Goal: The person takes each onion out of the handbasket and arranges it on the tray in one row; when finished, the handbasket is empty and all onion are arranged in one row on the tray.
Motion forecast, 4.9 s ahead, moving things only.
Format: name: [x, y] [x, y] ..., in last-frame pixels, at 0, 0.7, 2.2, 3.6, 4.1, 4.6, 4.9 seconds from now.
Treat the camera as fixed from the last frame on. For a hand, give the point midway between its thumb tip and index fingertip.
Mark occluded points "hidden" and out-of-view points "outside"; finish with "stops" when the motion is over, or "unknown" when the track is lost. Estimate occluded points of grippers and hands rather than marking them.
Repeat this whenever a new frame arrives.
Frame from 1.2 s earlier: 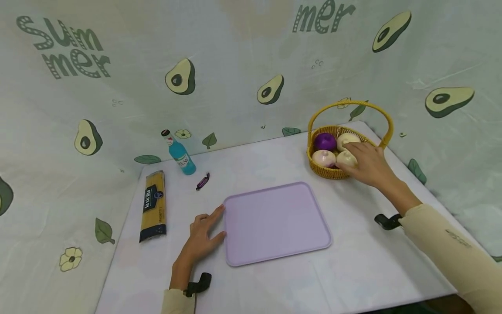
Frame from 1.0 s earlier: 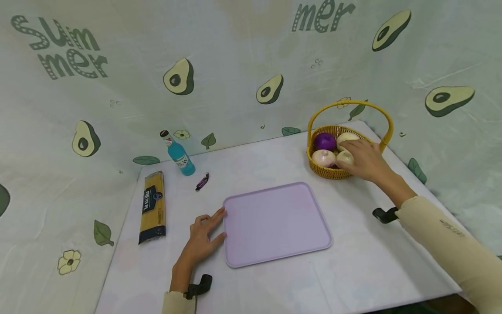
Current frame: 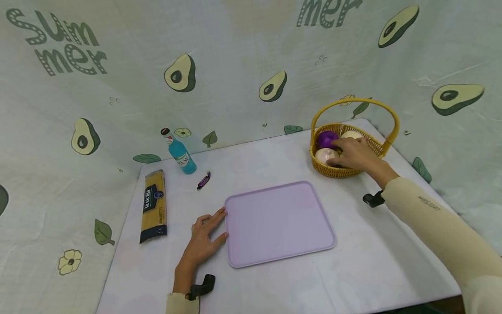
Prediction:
pink-tinged white onion: [325, 157] [326, 156] [327, 150] [314, 157] [305, 164] [297, 172] [292, 175]
right hand: [332, 153] [331, 154] [330, 149] [319, 158] [310, 167] [302, 174] [296, 178]

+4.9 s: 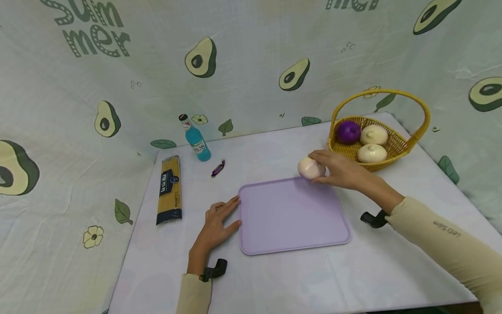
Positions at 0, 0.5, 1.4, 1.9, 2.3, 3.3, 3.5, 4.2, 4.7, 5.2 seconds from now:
pink-tinged white onion: [311, 168] [301, 173] [282, 180] [271, 184] [263, 186] [251, 190] stops
right hand: [315, 171] [304, 176] [284, 183] [272, 186] [264, 188] [251, 192] [250, 192] [273, 182] [291, 173] [314, 166]

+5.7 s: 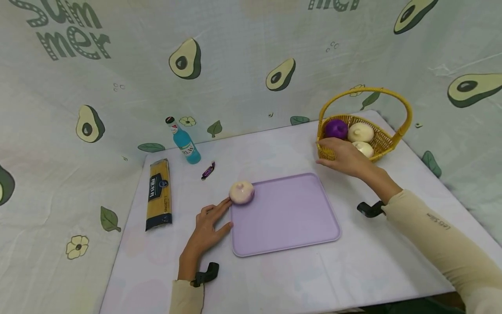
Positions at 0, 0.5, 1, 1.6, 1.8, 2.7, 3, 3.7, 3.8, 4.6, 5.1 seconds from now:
white onion: [362, 149] [362, 149] [362, 149] [357, 150] [357, 150] [353, 146] [344, 149] [319, 162] [316, 164] [304, 171] [294, 175]
right hand: [322, 152] [336, 148] [351, 144] [360, 145] [360, 148] [356, 143] [345, 148] [320, 162] [317, 164] [304, 172] [294, 176]

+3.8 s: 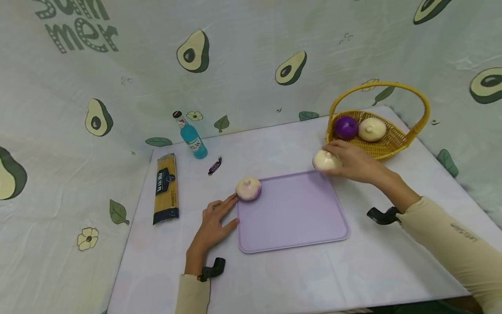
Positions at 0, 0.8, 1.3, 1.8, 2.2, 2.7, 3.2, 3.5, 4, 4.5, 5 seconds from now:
white onion: [326, 161] [313, 169] [303, 173] [293, 177] [285, 179] [276, 182] [273, 182] stops
right hand: [327, 162] [313, 170] [303, 174] [293, 178] [284, 180] [275, 183] [272, 183] [271, 183] [271, 182] [288, 169] [318, 154]

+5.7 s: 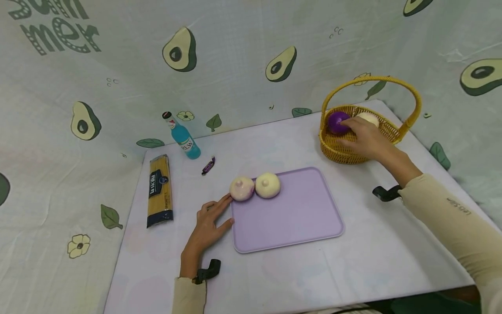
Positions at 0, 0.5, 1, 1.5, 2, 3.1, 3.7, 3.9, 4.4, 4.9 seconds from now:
white onion: [367, 120] [363, 125] [362, 124] [360, 125] [361, 127] [352, 135] [343, 144] [338, 147] [329, 155] [318, 162]
right hand: [344, 131] [363, 118] [368, 117] [368, 120] [368, 121] [357, 132] [349, 144] [344, 147] [332, 155] [322, 163]

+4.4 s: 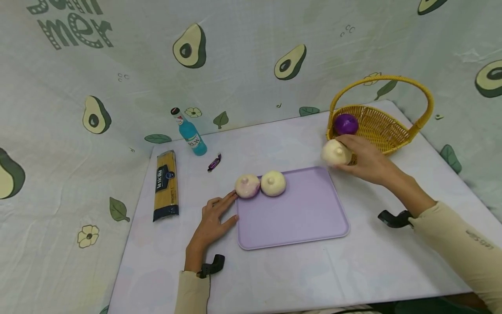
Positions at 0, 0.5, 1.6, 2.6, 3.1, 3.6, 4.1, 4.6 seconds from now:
white onion: [336, 154] [325, 162] [303, 176] stops
right hand: [339, 155] [330, 162] [306, 176] [303, 177] [311, 164] [336, 138] [353, 120] [357, 115]

